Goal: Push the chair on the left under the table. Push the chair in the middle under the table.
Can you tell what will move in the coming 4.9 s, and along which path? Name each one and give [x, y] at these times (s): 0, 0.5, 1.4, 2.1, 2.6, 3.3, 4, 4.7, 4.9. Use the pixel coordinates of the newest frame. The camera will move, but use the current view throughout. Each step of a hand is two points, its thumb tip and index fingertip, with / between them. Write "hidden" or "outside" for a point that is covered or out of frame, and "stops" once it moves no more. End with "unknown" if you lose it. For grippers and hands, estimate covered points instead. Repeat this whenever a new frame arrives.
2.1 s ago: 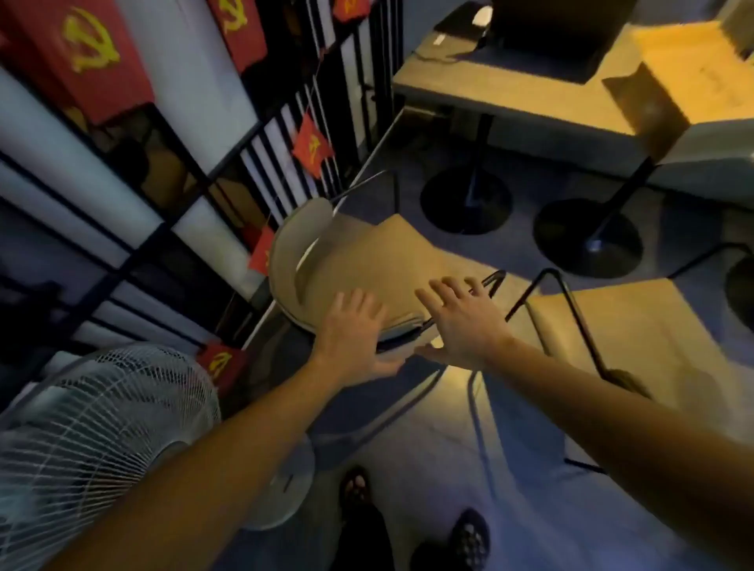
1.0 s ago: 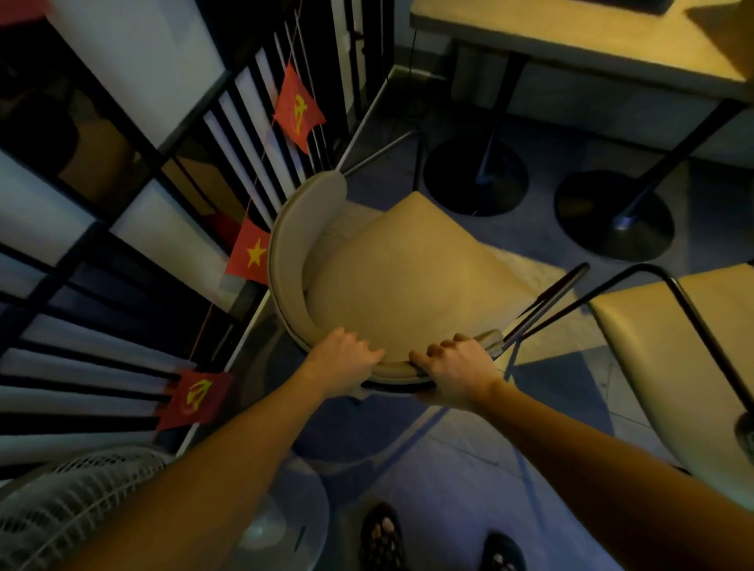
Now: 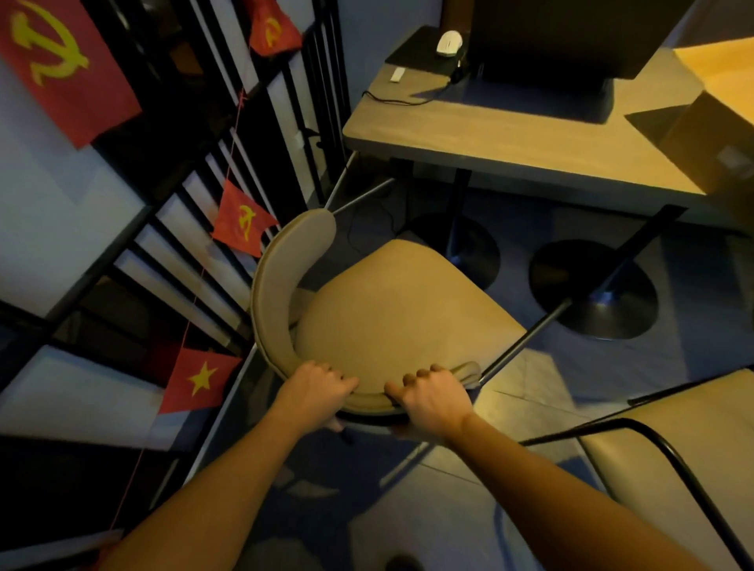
beige armchair with black metal frame: [683, 471] [683, 471] [683, 471] [667, 464] [677, 452] [693, 393] [703, 395] stops
left hand: [342, 424]/[346, 381] [381, 448]/[379, 357] outside outside outside outside outside unknown
right hand: [386, 421]/[392, 386] [395, 441]/[399, 355] outside outside outside outside outside unknown

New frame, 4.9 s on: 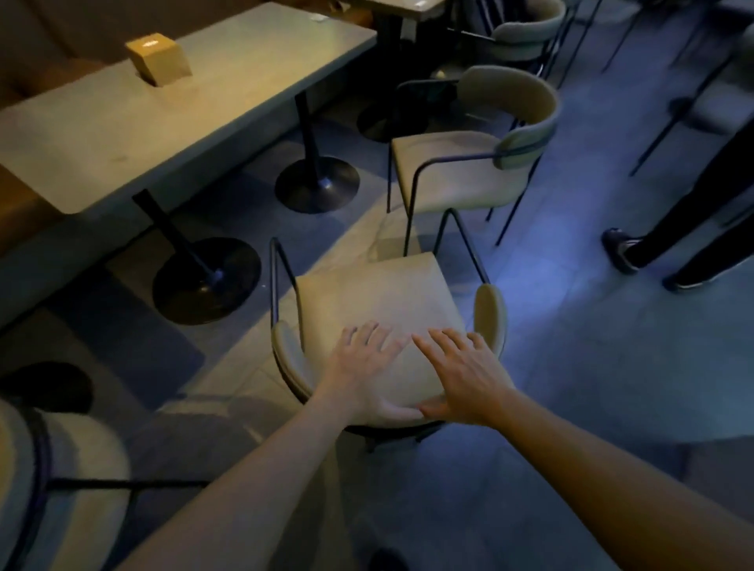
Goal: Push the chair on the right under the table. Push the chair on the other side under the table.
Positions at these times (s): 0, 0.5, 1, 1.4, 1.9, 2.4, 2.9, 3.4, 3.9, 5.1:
beige armchair with black metal frame: [383, 330] [381, 337] [359, 325] [319, 302] [280, 297] [274, 295] stops
beige armchair with black metal frame: [471, 159] [471, 159] [471, 159] [471, 159] [471, 159] [471, 159] [471, 159] [471, 159] [471, 159] [492, 80]
left hand: [420, 413]/[404, 331] [425, 429]/[414, 398] [371, 403]/[363, 379] [307, 364]/[300, 342] [266, 346]/[256, 327] [302, 308]/[279, 252] [423, 177]/[391, 127] [492, 111]/[469, 74] [562, 64]/[526, 49] [527, 118]/[509, 120]
right hand: [412, 407]/[418, 332] [450, 424]/[452, 392] [403, 405]/[408, 380] [330, 357]/[333, 334] [287, 334]/[290, 313] [290, 301]/[280, 246] [414, 168]/[413, 118] [490, 100]/[490, 67] [552, 92]/[528, 80] [529, 113]/[518, 109]

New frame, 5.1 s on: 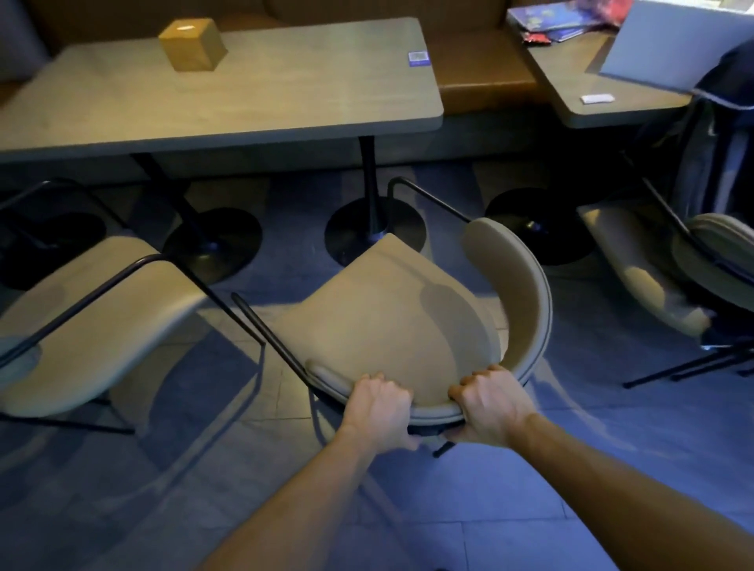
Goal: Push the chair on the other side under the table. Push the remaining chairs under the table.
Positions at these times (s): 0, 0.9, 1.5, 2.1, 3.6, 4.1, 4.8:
beige armchair with black metal frame: [406, 324] [401, 287] [387, 287] [391, 297] [395, 276] stops
left hand: [421, 438]/[400, 404] [421, 355]/[410, 308] [507, 317]/[438, 262] [468, 352]/[429, 344] [328, 317]/[275, 245] outside outside
right hand: [445, 432]/[463, 401] [431, 350]/[438, 312] [506, 323]/[467, 260] [493, 338]/[500, 312] [344, 320]/[331, 234] outside outside

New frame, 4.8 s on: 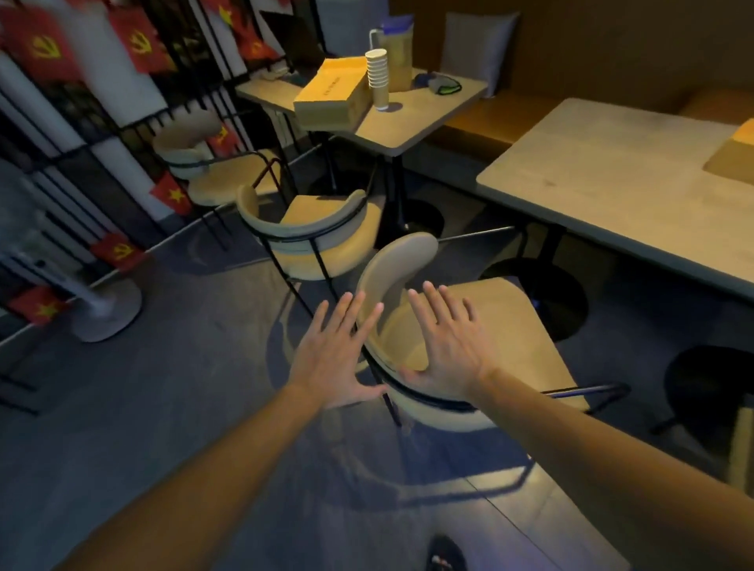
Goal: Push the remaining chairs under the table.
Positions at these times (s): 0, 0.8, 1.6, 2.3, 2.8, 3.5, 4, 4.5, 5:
beige armchair with black metal frame: [471, 347] [471, 347] [464, 354] [485, 337] [499, 343] [528, 337] stops
left hand: [394, 384]/[375, 299] [348, 347]/[386, 300] [361, 346]/[368, 323] [427, 345]/[417, 323] [452, 363]/[457, 327] [292, 219]/[301, 172] [243, 200]/[246, 164] [261, 237]/[272, 215] [255, 237]/[258, 227]
right hand: [397, 367]/[415, 290] [352, 361]/[395, 330] [389, 374]/[406, 368] [467, 363]/[477, 352] [488, 374]/[501, 349] [318, 232]/[341, 185] [259, 200]/[270, 163] [286, 240]/[298, 223] [286, 240]/[295, 233]

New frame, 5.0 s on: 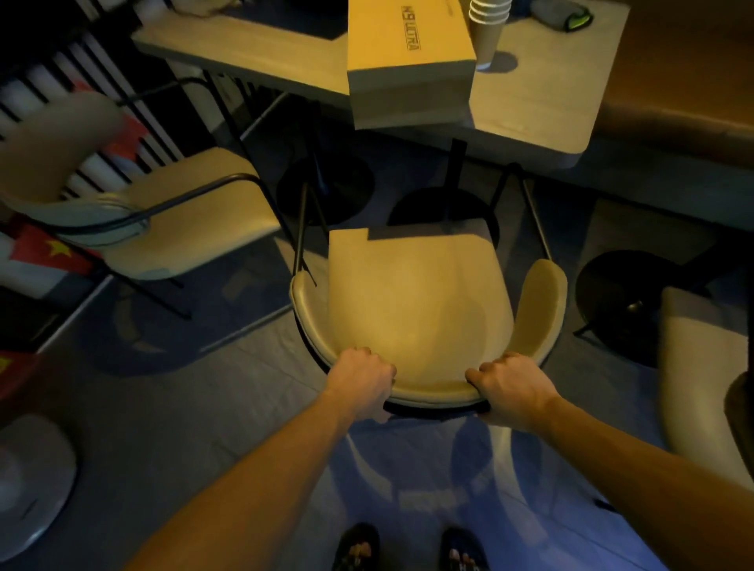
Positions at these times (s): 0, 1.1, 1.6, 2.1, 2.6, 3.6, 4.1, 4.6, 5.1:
beige armchair with black metal frame: [165, 212] [165, 212] [165, 212] [165, 212] [165, 212] [167, 207] [172, 203] [179, 204] [198, 192]
beige armchair with black metal frame: [422, 312] [425, 294] [431, 293] stops
left hand: [390, 411]/[377, 379] [328, 353]/[339, 313] [261, 332]/[252, 231] outside outside [3, 201]/[29, 180] [28, 223]/[24, 204] [54, 229]/[62, 217] [88, 214]/[91, 202]
right hand: [472, 409]/[470, 380] [392, 379]/[406, 351] [311, 347]/[342, 259] [19, 273]/[22, 170] outside [42, 222]/[65, 216] [83, 228]/[103, 219] [71, 230]/[95, 218] [109, 216]/[129, 204]

